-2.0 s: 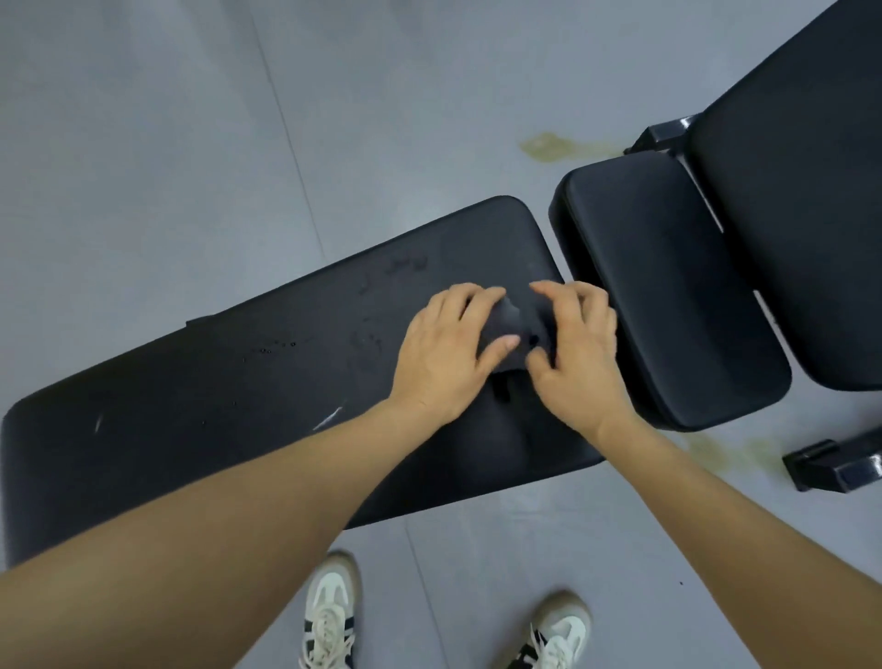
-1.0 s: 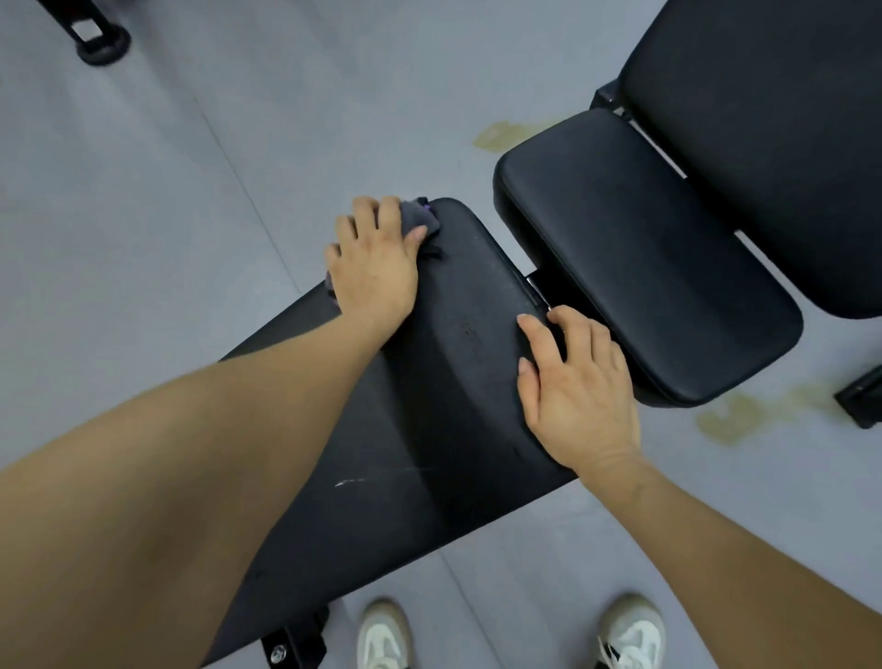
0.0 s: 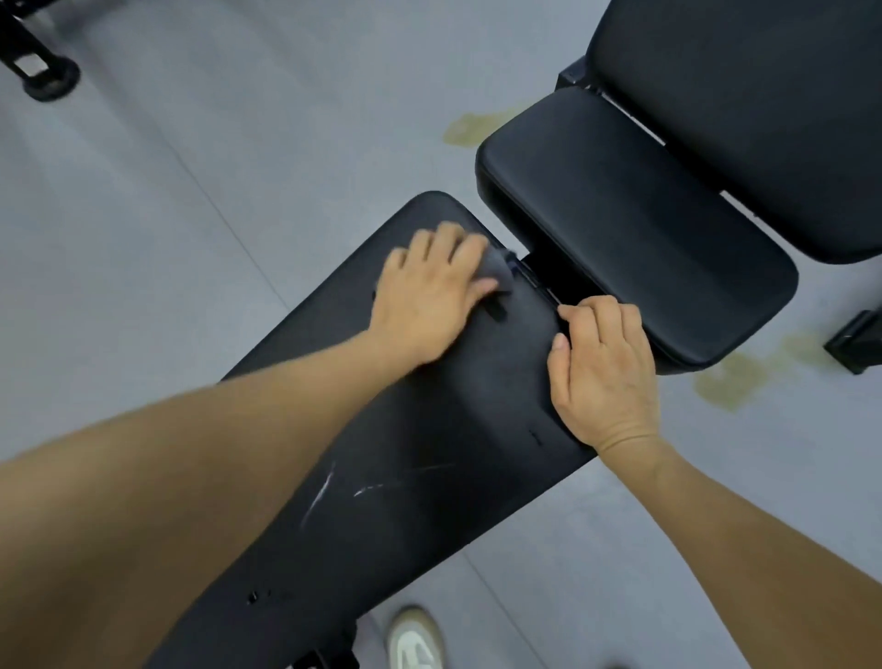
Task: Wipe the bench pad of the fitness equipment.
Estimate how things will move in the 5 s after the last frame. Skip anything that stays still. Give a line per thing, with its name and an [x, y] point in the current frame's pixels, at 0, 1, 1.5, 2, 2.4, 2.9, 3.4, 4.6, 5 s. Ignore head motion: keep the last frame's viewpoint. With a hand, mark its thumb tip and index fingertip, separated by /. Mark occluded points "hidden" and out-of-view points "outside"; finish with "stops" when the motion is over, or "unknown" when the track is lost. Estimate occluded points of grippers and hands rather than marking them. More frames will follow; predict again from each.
small gray cleaning cloth: [489, 269] [606, 343] [574, 289] [612, 311] [602, 405] [590, 415] [560, 405] [420, 265] [426, 291]
left hand: [488, 274]/[467, 246] [618, 356]/[585, 324] [582, 290]/[548, 272] [619, 318]/[585, 295] [605, 411]/[572, 396] [596, 425]/[558, 400] [565, 419]/[532, 390] [429, 274]/[391, 259] [427, 304]/[397, 287]
right hand: [564, 328]/[572, 310] [667, 318]/[657, 300] [667, 320]/[658, 304] [680, 308]/[666, 299] [676, 291]/[661, 279] [674, 300]/[666, 282] [681, 302]/[668, 286] [568, 317]/[557, 320] [546, 297]/[537, 293]

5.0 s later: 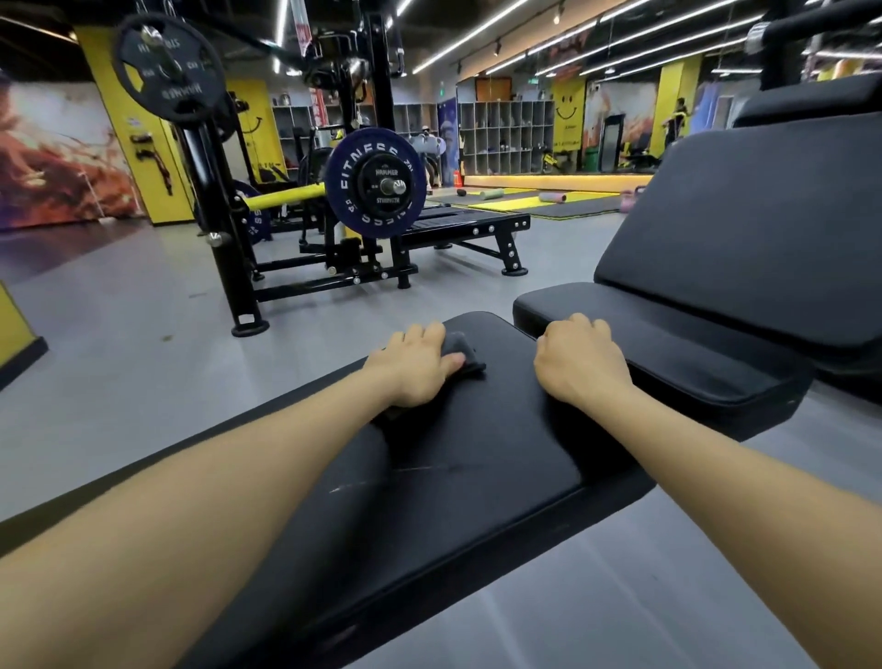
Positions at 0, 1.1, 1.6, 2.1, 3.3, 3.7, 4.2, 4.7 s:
small gray cleaning cloth: [458, 349] [404, 347] [458, 381] [515, 399] [434, 496] [479, 467] [428, 428] [409, 392]
left hand: [456, 353]/[435, 348] [405, 343]/[382, 344] [462, 384]/[435, 384] [517, 397]/[487, 387] [446, 510]/[424, 482] [486, 474]/[456, 453] [432, 435]/[402, 425] [414, 399]/[389, 391]
right hand: [556, 338]/[550, 350] [544, 336]/[548, 347] [543, 332]/[552, 342] [621, 387]/[601, 383] [640, 425]/[616, 386] [585, 418]/[566, 379] [534, 405]/[519, 378] [487, 390]/[486, 378]

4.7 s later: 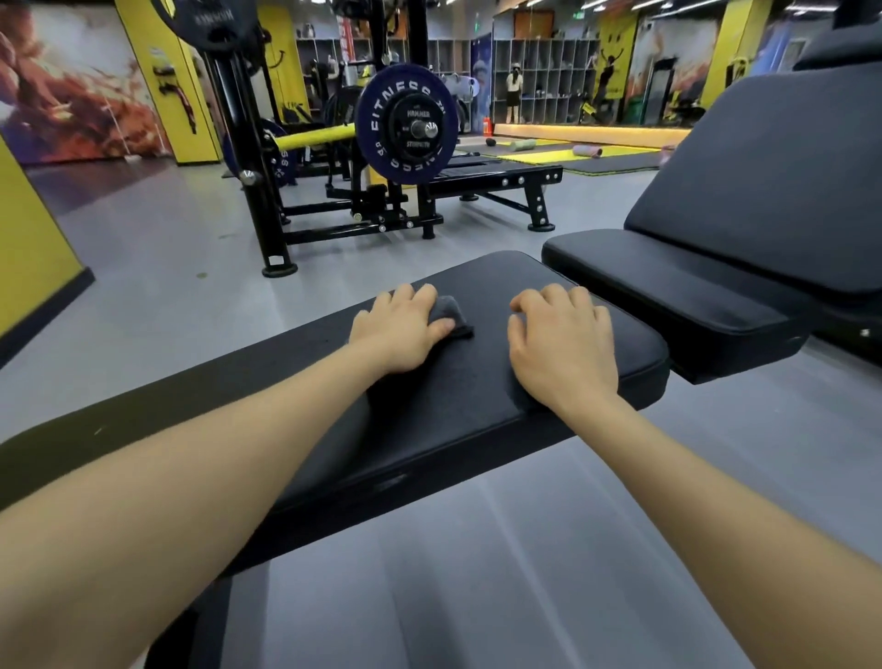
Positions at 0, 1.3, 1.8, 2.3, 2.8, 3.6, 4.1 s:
small gray cleaning cloth: [445, 313] [391, 329] [371, 328] [355, 298] [353, 291] [351, 322] [352, 313]
left hand: [449, 319]/[426, 312] [394, 333]/[378, 327] [371, 330]/[351, 330] [358, 302]/[339, 301] [355, 292]/[334, 291] [352, 324]/[329, 329] [355, 313]/[329, 315]
right hand: [518, 308]/[517, 301] [457, 317]/[453, 318] [453, 322]/[453, 327] [451, 323]/[451, 327] [450, 326]/[451, 332] [435, 338]/[433, 334] [432, 341]/[432, 331]

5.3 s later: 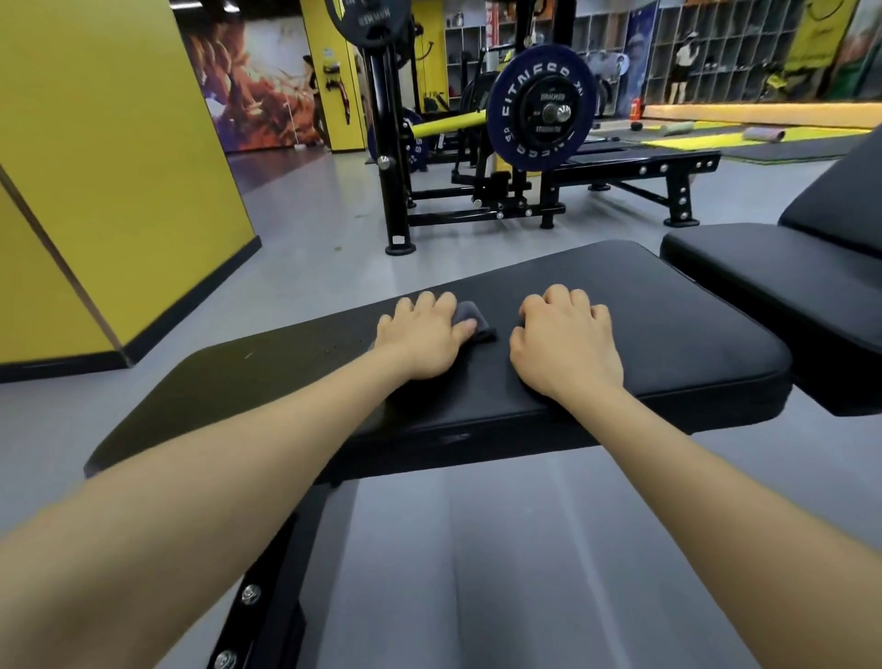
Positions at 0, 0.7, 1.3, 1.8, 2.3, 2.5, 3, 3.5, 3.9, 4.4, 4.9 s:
small gray cleaning cloth: [469, 317] [489, 374] [433, 378] [456, 351] [393, 346] [411, 338] [430, 324] [439, 318] [349, 330] [341, 325] [354, 315]
left hand: [469, 317]/[445, 319] [497, 376]/[471, 364] [433, 385]/[417, 368] [459, 355]/[440, 342] [394, 349]/[376, 341] [411, 342]/[392, 336] [433, 331]/[414, 329] [437, 325]/[420, 325] [346, 336]/[328, 328] [342, 329]/[324, 324] [356, 318]/[343, 310]
right hand: [521, 318]/[527, 307] [531, 314]/[538, 308] [529, 314]/[538, 309] [524, 314]/[535, 308] [449, 321]/[455, 315] [443, 322]/[454, 317] [442, 324]/[457, 317] [444, 315]/[462, 319] [441, 313]/[462, 327] [438, 312]/[464, 333] [456, 316]/[445, 320]

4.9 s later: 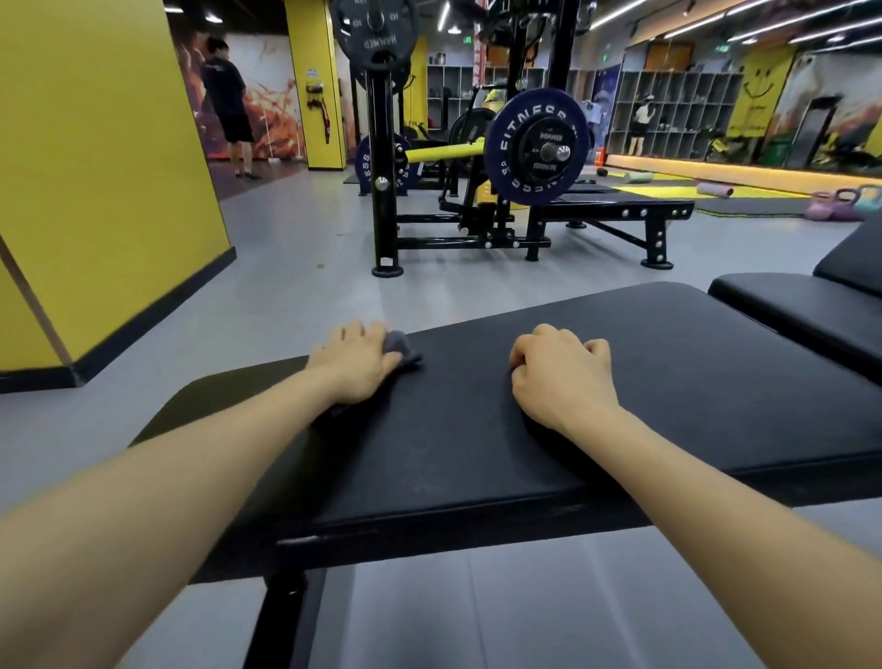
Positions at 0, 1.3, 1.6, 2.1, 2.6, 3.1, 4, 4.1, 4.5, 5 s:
small gray cleaning cloth: [395, 346] [365, 345] [438, 332] [394, 341] [359, 345] [391, 352] [364, 435] [337, 396] [323, 442] [261, 461]
left hand: [400, 351]/[380, 340] [362, 344]/[347, 332] [437, 331]/[423, 322] [395, 340]/[378, 334] [360, 347]/[344, 336] [388, 353]/[373, 341] [357, 432]/[348, 410] [338, 404]/[325, 386] [319, 444]/[314, 424] [258, 460]/[252, 436]
right hand: [531, 357]/[513, 360] [461, 368]/[459, 360] [460, 369]/[463, 366] [458, 380]/[465, 383] [461, 380]/[466, 384] [466, 376]/[472, 380] [468, 381]/[475, 388] [468, 381]/[475, 388] [397, 395]/[401, 390] [404, 401]/[409, 401]

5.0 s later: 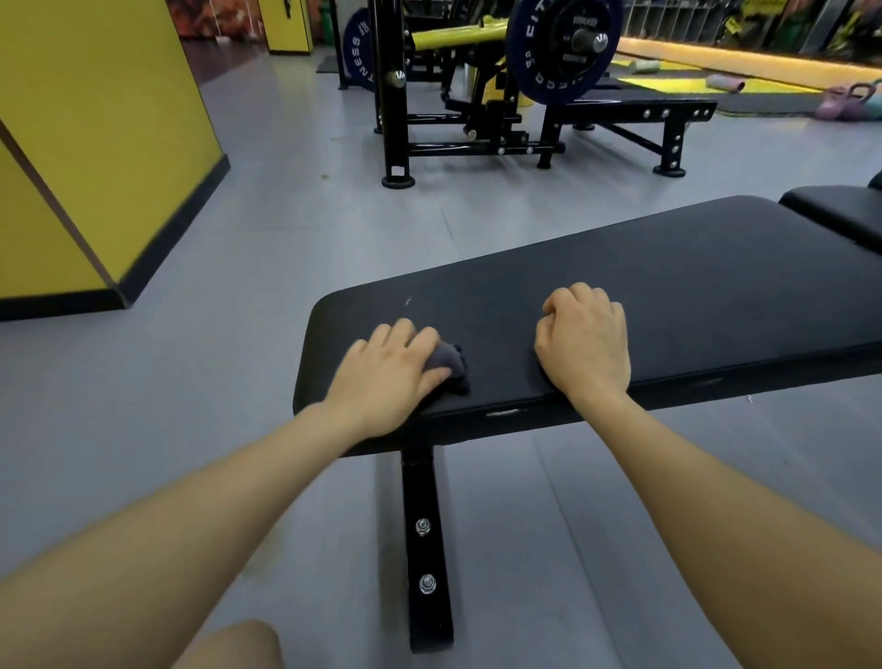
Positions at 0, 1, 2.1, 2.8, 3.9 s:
small gray cleaning cloth: [444, 361] [471, 343] [469, 292] [451, 260] [390, 269]
left hand: [447, 361]/[426, 343] [474, 342]/[453, 327] [472, 293]/[453, 280] [452, 262]/[434, 255] [392, 268]/[373, 262]
right hand: [558, 310]/[552, 310] [555, 312]/[555, 314] [532, 307]/[531, 302] [502, 302]/[504, 309] [500, 302]/[503, 303]

